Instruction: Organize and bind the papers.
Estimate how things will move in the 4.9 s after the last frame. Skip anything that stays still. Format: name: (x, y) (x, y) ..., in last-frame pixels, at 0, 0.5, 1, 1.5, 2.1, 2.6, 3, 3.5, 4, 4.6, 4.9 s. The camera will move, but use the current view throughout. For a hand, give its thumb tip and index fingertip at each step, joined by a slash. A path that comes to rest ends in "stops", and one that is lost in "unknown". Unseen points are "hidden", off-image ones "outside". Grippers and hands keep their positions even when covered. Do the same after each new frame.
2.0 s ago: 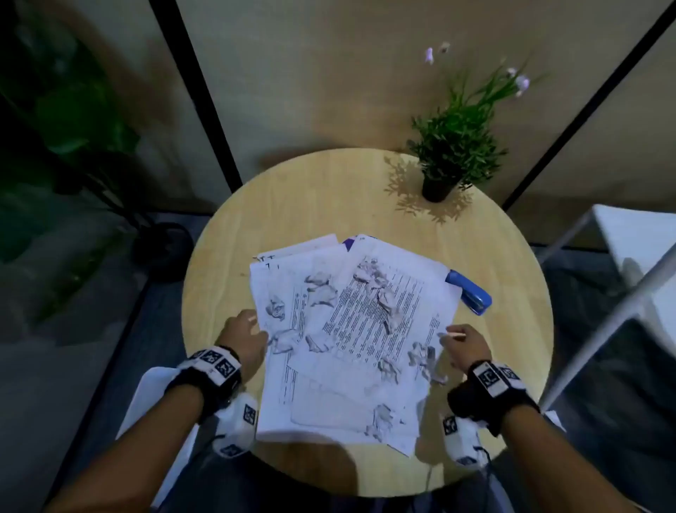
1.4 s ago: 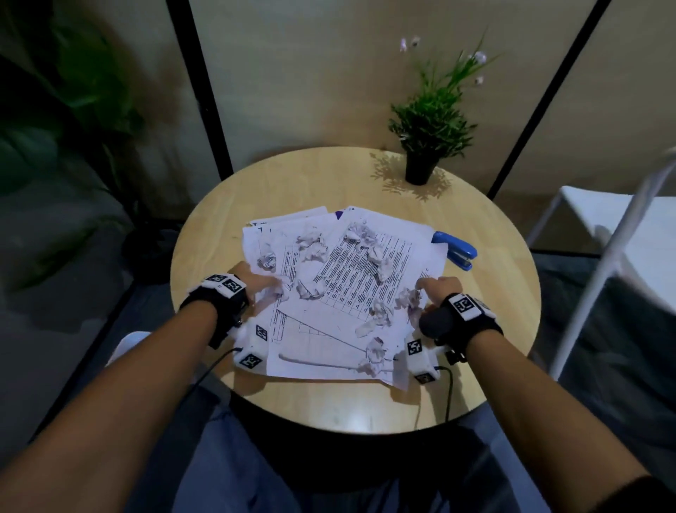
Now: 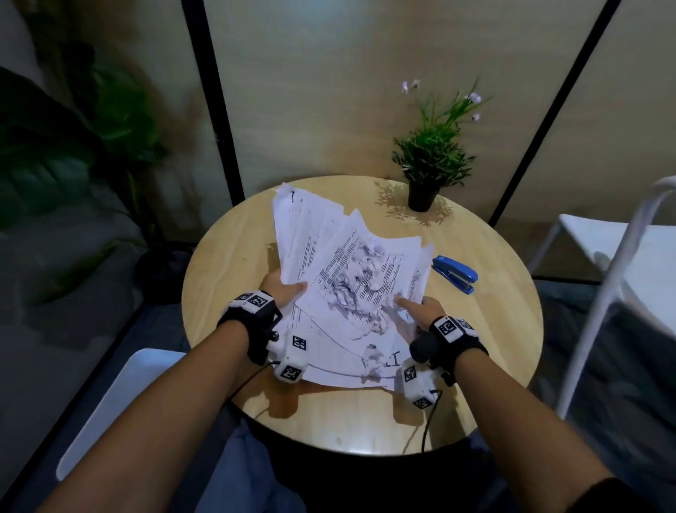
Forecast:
stack of printed papers: (346, 294) (343, 302) (333, 272) (309, 215) (335, 202) (359, 165) (402, 112) (374, 178) (359, 263) (373, 191) (373, 209)
crumpled paper ball: (374, 361) (379, 363) (362, 351) (356, 323) (341, 358) (341, 358) (341, 358) (341, 358) hidden hidden hidden
crumpled paper ball: (378, 320) (384, 324) (367, 316) (397, 323) (475, 369) stops
crumpled paper ball: (370, 255) (372, 252) (378, 246) (406, 248) hidden hidden hidden hidden hidden hidden hidden
crumpled paper ball: (338, 290) (341, 308) (338, 289) hidden hidden hidden hidden hidden hidden hidden hidden
left hand: (304, 283)/(296, 276) (305, 299)/(292, 306) (294, 267)/(285, 265) (266, 216)/(256, 209) (283, 225)/(275, 217) (317, 214)/(307, 198) (351, 149)/(332, 132) (332, 208)/(309, 190) (320, 266)/(303, 252) (335, 211)/(308, 208) (328, 242)/(318, 216)
right hand: (391, 294)/(412, 304) (389, 298)/(391, 309) (387, 293)/(412, 289) (393, 284)/(408, 278) (396, 218)/(408, 223) (399, 210)/(409, 206) (421, 173)/(433, 182) (406, 220)/(421, 220) (387, 278)/(411, 271) (396, 219)/(429, 218) (408, 258)/(418, 233)

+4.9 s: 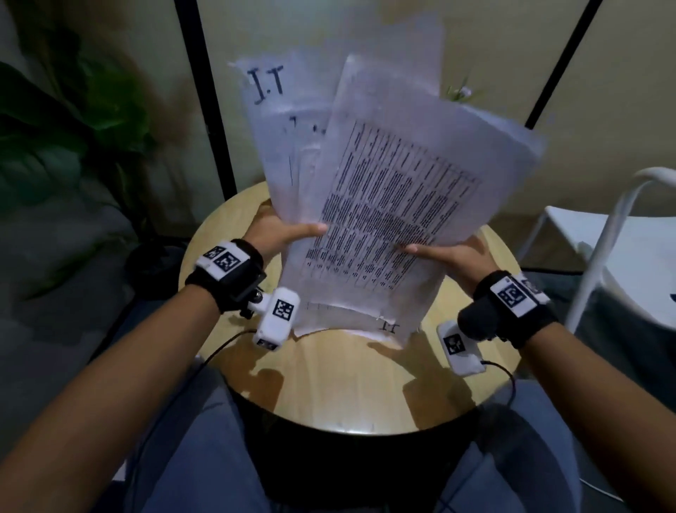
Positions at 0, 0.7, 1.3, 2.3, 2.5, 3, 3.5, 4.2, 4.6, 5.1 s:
stack of printed papers: (372, 196) (377, 260) (385, 248) (374, 249) (376, 248) (377, 229) (384, 243) (384, 242) (384, 236) (382, 230)
left hand: (328, 228)/(316, 204) (344, 221)/(304, 182) (330, 200)/(318, 173) (324, 224)/(299, 189) (319, 222)/(296, 195) (326, 230)/(300, 195) (313, 232)/(300, 215) (319, 259)/(314, 251) (314, 263)/(306, 250) (322, 280)/(319, 269)
right hand: (407, 243)/(414, 220) (431, 246)/(448, 205) (442, 221)/(454, 204) (452, 232)/(455, 202) (448, 236)/(448, 207) (443, 226)/(450, 201) (449, 238)/(460, 205) (437, 267)/(444, 248) (432, 268)/(437, 257) (416, 269)/(425, 251)

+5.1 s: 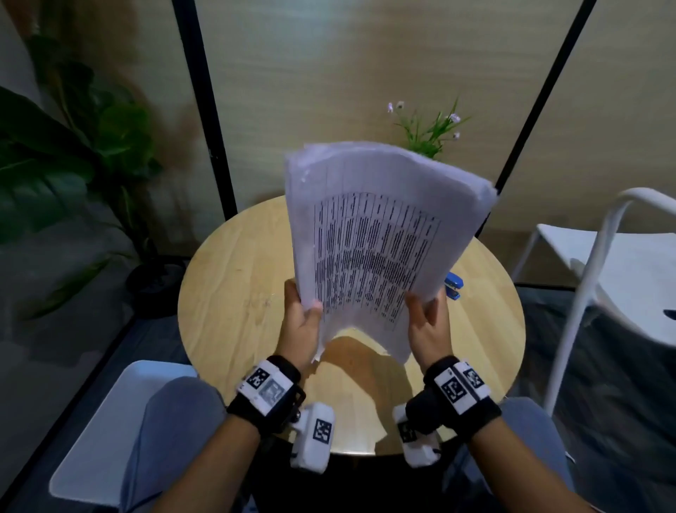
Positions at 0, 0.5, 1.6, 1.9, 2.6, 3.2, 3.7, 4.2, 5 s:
stack of printed papers: (374, 252) (370, 280) (366, 259) (371, 250) (363, 278) (368, 267) (367, 259) (360, 267) (363, 268)
left hand: (318, 300)/(315, 289) (317, 320)/(300, 298) (310, 313)/(312, 288) (313, 304)/(310, 283) (311, 288)/(303, 272) (306, 232)/(290, 216) (305, 241)/(296, 227) (303, 260)/(296, 246) (308, 215)/(304, 202)
right hand: (407, 288)/(415, 271) (396, 326)/(406, 302) (402, 307)/(400, 296) (398, 306)/(400, 298) (401, 300)/(412, 280) (425, 241)/(431, 214) (425, 245)/(433, 225) (408, 265)/(414, 246) (405, 247)/(425, 233)

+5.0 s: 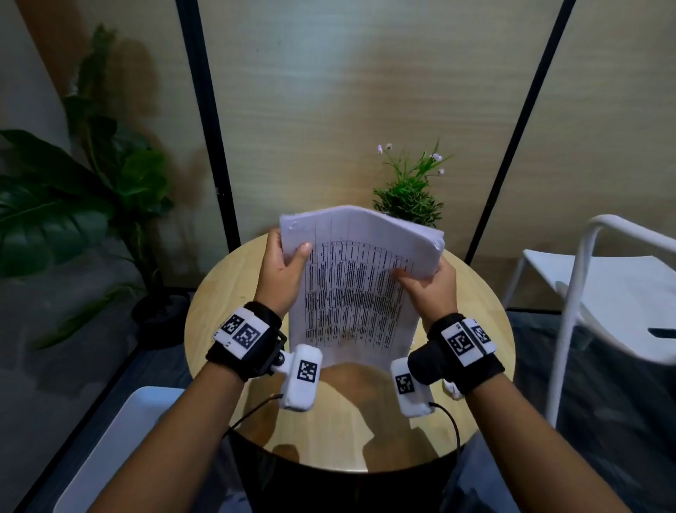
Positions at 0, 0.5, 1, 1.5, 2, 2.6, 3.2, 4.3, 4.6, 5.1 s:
stack of printed papers: (355, 289) (354, 294) (351, 278) (349, 272) (345, 292) (336, 304) (329, 304) (335, 313) (336, 308) (346, 276)
blue stapler: (439, 302) (439, 302) (439, 302) (431, 286) (460, 130) (329, 183) (286, 206) (303, 249) (328, 258) (422, 238)
left hand: (307, 244)/(303, 233) (310, 221)/(310, 219) (308, 218)/(310, 214) (308, 220)/(311, 212) (302, 238)/(303, 230) (307, 237)/(310, 230) (307, 245)/(302, 236) (319, 265)/(311, 242) (314, 250)/(293, 255) (309, 200)/(291, 202)
right hand: (392, 270)/(408, 256) (405, 294)/(399, 262) (429, 301)/(434, 293) (422, 296)/(435, 294) (466, 112)/(462, 126) (327, 208)/(345, 200) (274, 213)/(294, 209) (319, 271)/(310, 251) (341, 285)/(330, 252) (404, 245)/(414, 245)

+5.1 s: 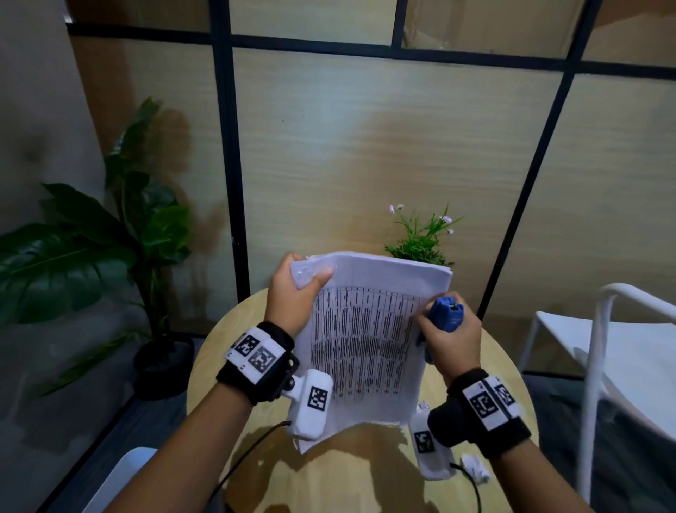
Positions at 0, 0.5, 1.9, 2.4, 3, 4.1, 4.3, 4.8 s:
stack of printed papers: (362, 344) (364, 358) (366, 369) (352, 368) (357, 374) (371, 335) (362, 359) (364, 359)
blue stapler: (444, 316) (433, 352) (462, 286) (375, 269) (431, 261) (461, 332) (445, 351) (444, 354)
left hand: (329, 267)/(312, 269) (318, 319)/(309, 306) (333, 299)/(325, 275) (327, 296)/(330, 290) (325, 288)/(322, 290) (315, 305)/(313, 296) (316, 319)/(314, 312) (317, 326)/(315, 318)
right hand: (420, 314)/(431, 315) (413, 355)/(420, 353) (431, 262)/(444, 261) (354, 243)/(357, 256) (392, 244)/(412, 253) (429, 323)/(446, 326) (420, 347)/(434, 348) (419, 346)/(432, 353)

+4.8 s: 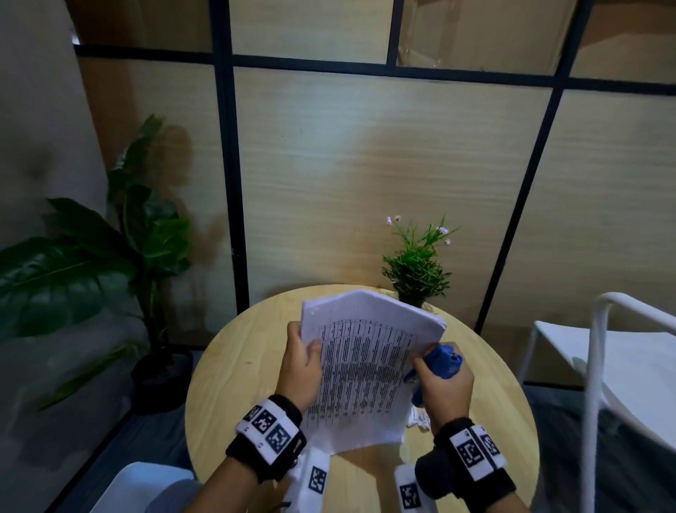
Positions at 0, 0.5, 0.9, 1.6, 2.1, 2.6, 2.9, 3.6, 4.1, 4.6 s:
stack of printed papers: (361, 370) (365, 376) (367, 379) (366, 357) (368, 376) (365, 389) (354, 383) (365, 405) (366, 406) (363, 397)
blue stapler: (440, 364) (423, 387) (409, 428) (401, 423) (402, 431) (470, 320) (376, 286) (307, 285) stops
left hand: (315, 337)/(313, 329) (322, 355)/(321, 345) (327, 374)/(328, 365) (325, 361)/(323, 361) (329, 349)/(329, 340) (332, 315)/(330, 316) (335, 322)/(334, 324) (321, 325)/(320, 304) (315, 333)/(317, 326) (321, 327)/(317, 332)
right hand: (416, 357)/(429, 363) (394, 385)/(402, 358) (381, 432)/(384, 396) (379, 417)/(384, 378) (385, 439)/(373, 412) (428, 289)/(437, 291) (350, 264)/(357, 278) (291, 288)/(309, 288) (293, 292)/(307, 288) (297, 291)/(310, 286)

